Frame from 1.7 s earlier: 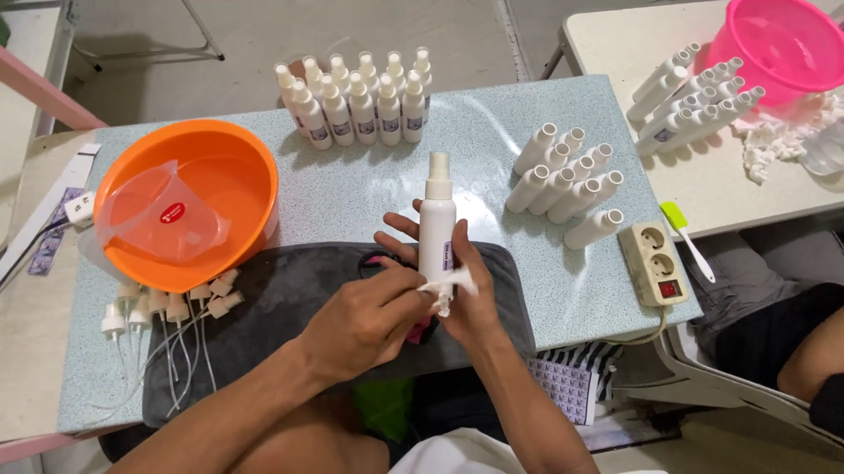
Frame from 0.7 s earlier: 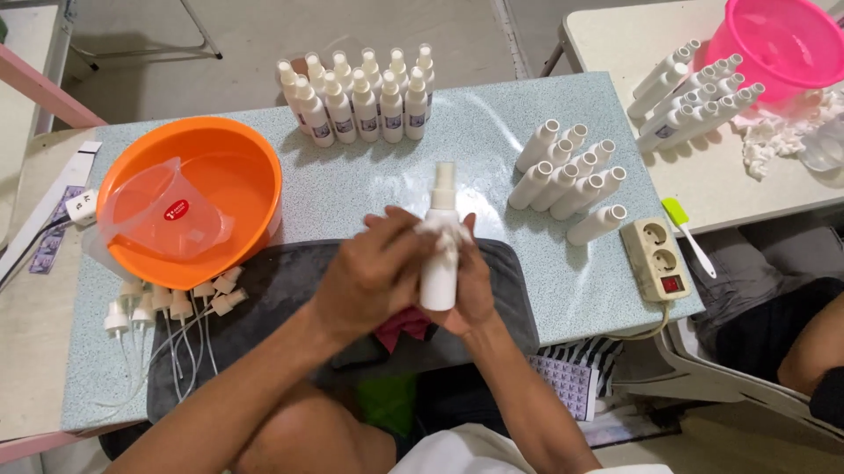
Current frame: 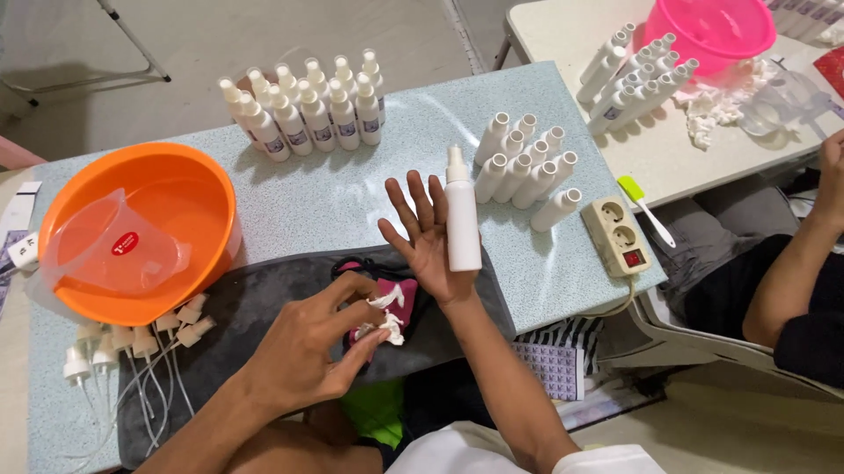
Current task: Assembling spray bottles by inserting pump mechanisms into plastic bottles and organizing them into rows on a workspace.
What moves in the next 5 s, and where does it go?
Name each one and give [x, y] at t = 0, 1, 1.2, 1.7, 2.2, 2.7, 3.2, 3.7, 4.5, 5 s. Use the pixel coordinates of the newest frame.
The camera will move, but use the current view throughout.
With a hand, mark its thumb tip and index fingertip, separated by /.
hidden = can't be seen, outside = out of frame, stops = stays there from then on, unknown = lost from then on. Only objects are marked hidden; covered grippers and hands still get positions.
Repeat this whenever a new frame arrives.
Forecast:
white spray bottle with pump cap: [462, 216] [444, 234] [409, 252] [397, 249] [520, 254] [617, 229] [483, 242] [397, 148] [367, 153] [361, 143]
crumpled white tissue: [388, 316] [380, 261] [391, 224] [397, 275] [402, 317] [403, 322] [394, 338] [363, 350] [351, 356] [343, 356]
left hand: [386, 332]/[381, 323] [374, 276]/[377, 262] [377, 243]/[389, 236] [389, 275]/[401, 265] [390, 332]/[402, 319] [389, 335]/[403, 322] [387, 330]/[395, 320] [374, 356]/[377, 344] [361, 374]/[357, 350] [356, 372]/[352, 345]
right hand: [462, 209]/[428, 179] [458, 207]/[402, 200] [411, 226]/[374, 216] [408, 211]/[337, 208] [518, 245]/[496, 236] [599, 229]/[625, 216] [466, 261]/[483, 226] [387, 167]/[400, 134] [358, 181]/[377, 162] [354, 171]/[368, 150]

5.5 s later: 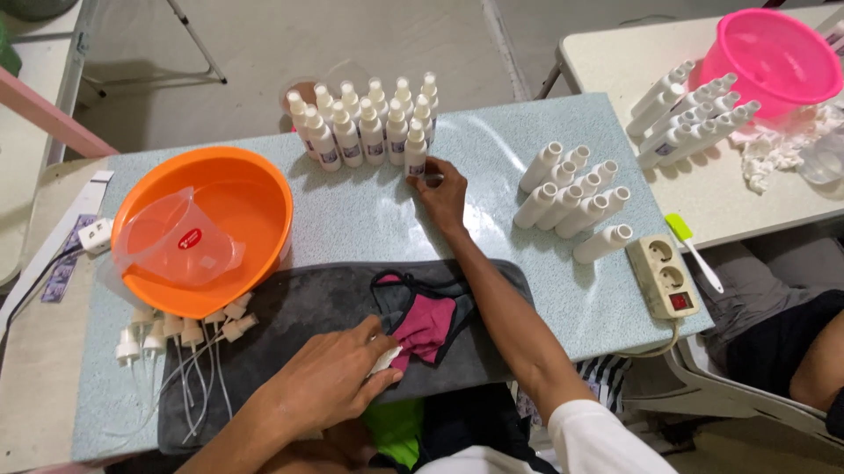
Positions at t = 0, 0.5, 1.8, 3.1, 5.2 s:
crumpled white tissue: [385, 358] [386, 356] [383, 359] [415, 360] hidden
white bottle without cap: [603, 244] [603, 244] [603, 244] [610, 239] [420, 270]
left hand: [399, 373]/[396, 348] [400, 372]/[394, 343] [397, 375]/[388, 356] [411, 363]/[417, 354] [432, 313]/[413, 281]
right hand: [409, 178]/[421, 157] [412, 170]/[422, 153] [409, 174]/[422, 154] [588, 239]/[612, 232] unknown

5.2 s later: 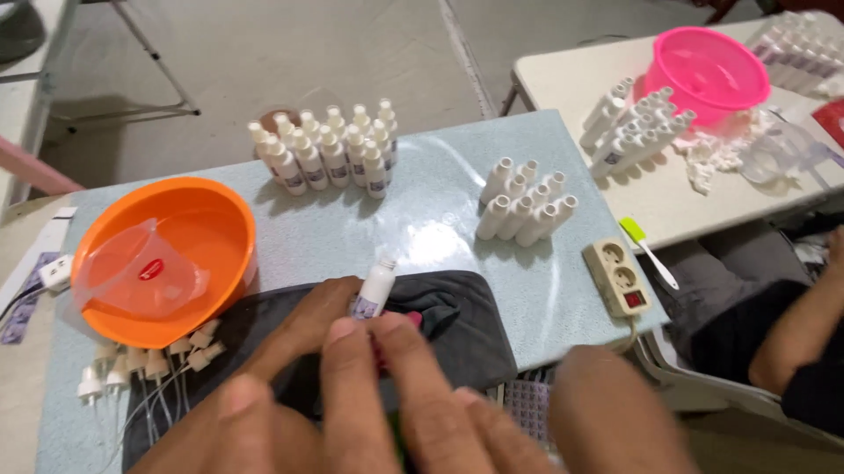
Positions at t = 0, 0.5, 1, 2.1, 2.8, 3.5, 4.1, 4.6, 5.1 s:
crumpled white tissue: hidden hidden hidden [380, 269] [352, 268] [361, 264] [355, 257] [350, 255] [336, 260]
white bottle without cap: [373, 292] [375, 297] [363, 295] [390, 288] [376, 298] [394, 311] [389, 291] [373, 291] [365, 293]
left hand: [385, 335]/[368, 304] [396, 324]/[369, 299] [387, 320]/[358, 295] [373, 271]/[376, 265] [337, 247]/[350, 279] [369, 252]/[404, 242] [347, 235]/[388, 231] [371, 252]/[382, 255] [349, 248]/[351, 269]

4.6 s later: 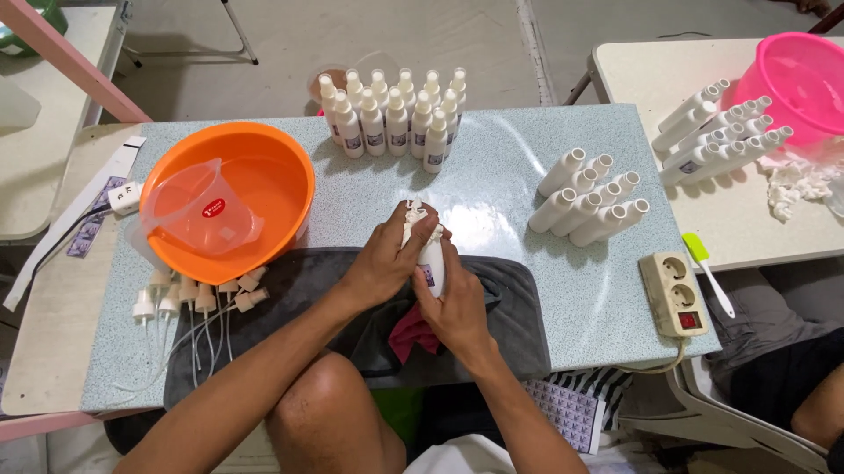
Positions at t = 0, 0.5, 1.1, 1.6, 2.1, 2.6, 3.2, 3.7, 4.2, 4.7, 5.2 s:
crumpled white tissue: [415, 221] [397, 224] [393, 216] [392, 204] [415, 196] [408, 202] [397, 205] [403, 205] [425, 227] [443, 258] [433, 240]
white bottle without cap: [430, 261] [420, 262] [436, 256] [409, 263] [422, 235] [419, 246] [414, 237] [419, 247] [438, 205] [477, 200] [458, 232]
left hand: [438, 222]/[445, 227] [412, 215]/[408, 236] [389, 184]/[417, 194] [410, 193]/[419, 198] [413, 212]/[421, 181] [426, 212]/[408, 194] [411, 205]/[413, 215] [420, 197]/[435, 220] [443, 231]/[426, 202] [452, 271]/[441, 227] [450, 249]/[456, 233]
right hand: [416, 267]/[427, 239] [402, 273]/[423, 245] [438, 256]/[416, 245] [412, 247]/[383, 266] [406, 255]/[409, 237] [403, 267]/[412, 235] [400, 261]/[396, 251] [422, 249]/[398, 259] [461, 196]/[409, 196] [511, 186]/[460, 183] [484, 211]/[446, 213]

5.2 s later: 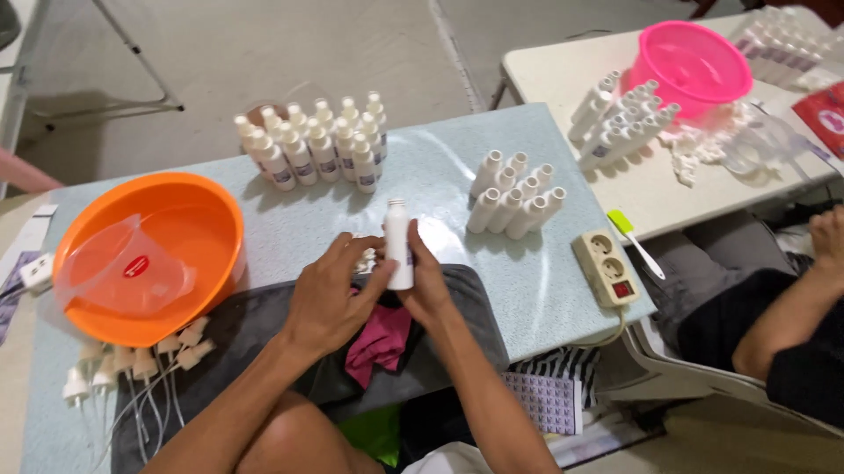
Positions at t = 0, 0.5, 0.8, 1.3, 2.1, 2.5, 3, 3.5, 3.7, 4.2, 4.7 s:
crumpled white tissue: [367, 259] [353, 233] [412, 252] hidden hidden [390, 243] [386, 237] [384, 267] [383, 270] [395, 271] [398, 271]
white bottle without cap: [398, 246] [389, 267] [410, 242] [397, 232] [408, 233] [409, 232] [402, 248] [458, 238] [454, 247] [411, 278] [408, 288]
left hand: [383, 265]/[389, 248] [354, 242]/[361, 204] [422, 288]/[421, 231] [402, 261]/[390, 197] [406, 255]/[395, 202] [399, 255]/[380, 203] [402, 254]/[380, 200] [387, 269]/[406, 242] [383, 276]/[406, 259] [402, 275]/[406, 251] [402, 273]/[405, 267]
right hand: [418, 223]/[385, 230] [398, 239]/[365, 244] [410, 225]/[385, 201] [419, 225]/[372, 201] [431, 216]/[394, 189] [431, 209]/[390, 182] [419, 224]/[387, 191] [486, 204]/[431, 171] [474, 211]/[421, 184] [421, 236]/[380, 230] [414, 241]/[401, 259]

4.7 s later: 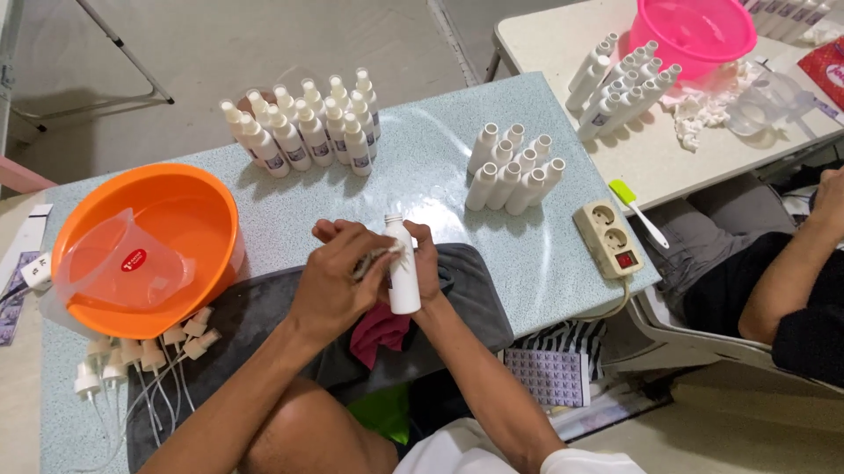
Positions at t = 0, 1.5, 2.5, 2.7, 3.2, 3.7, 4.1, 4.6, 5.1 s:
crumpled white tissue: [389, 250] [378, 246] [363, 243] [338, 227] [351, 251] [319, 221] [326, 231] [333, 219] hidden
white bottle without cap: [402, 267] [394, 231] [400, 212] [390, 225] [386, 234] [379, 216] [375, 224] [381, 218] [377, 225]
left hand: [394, 252]/[396, 246] [376, 254]/[378, 254] [381, 241]/[366, 210] [351, 219]/[358, 210] [352, 222]/[378, 264] [330, 202]/[339, 228] [325, 204]/[352, 224] [344, 212]/[356, 213] [344, 207]/[355, 250]
right hand: [406, 220]/[394, 238] [407, 195]/[396, 198] [398, 194]/[401, 183] [382, 208]/[388, 196] [363, 224]/[382, 213] [353, 226]/[374, 202] [360, 235]/[373, 201] [387, 189]/[387, 184] [371, 219]/[374, 167]

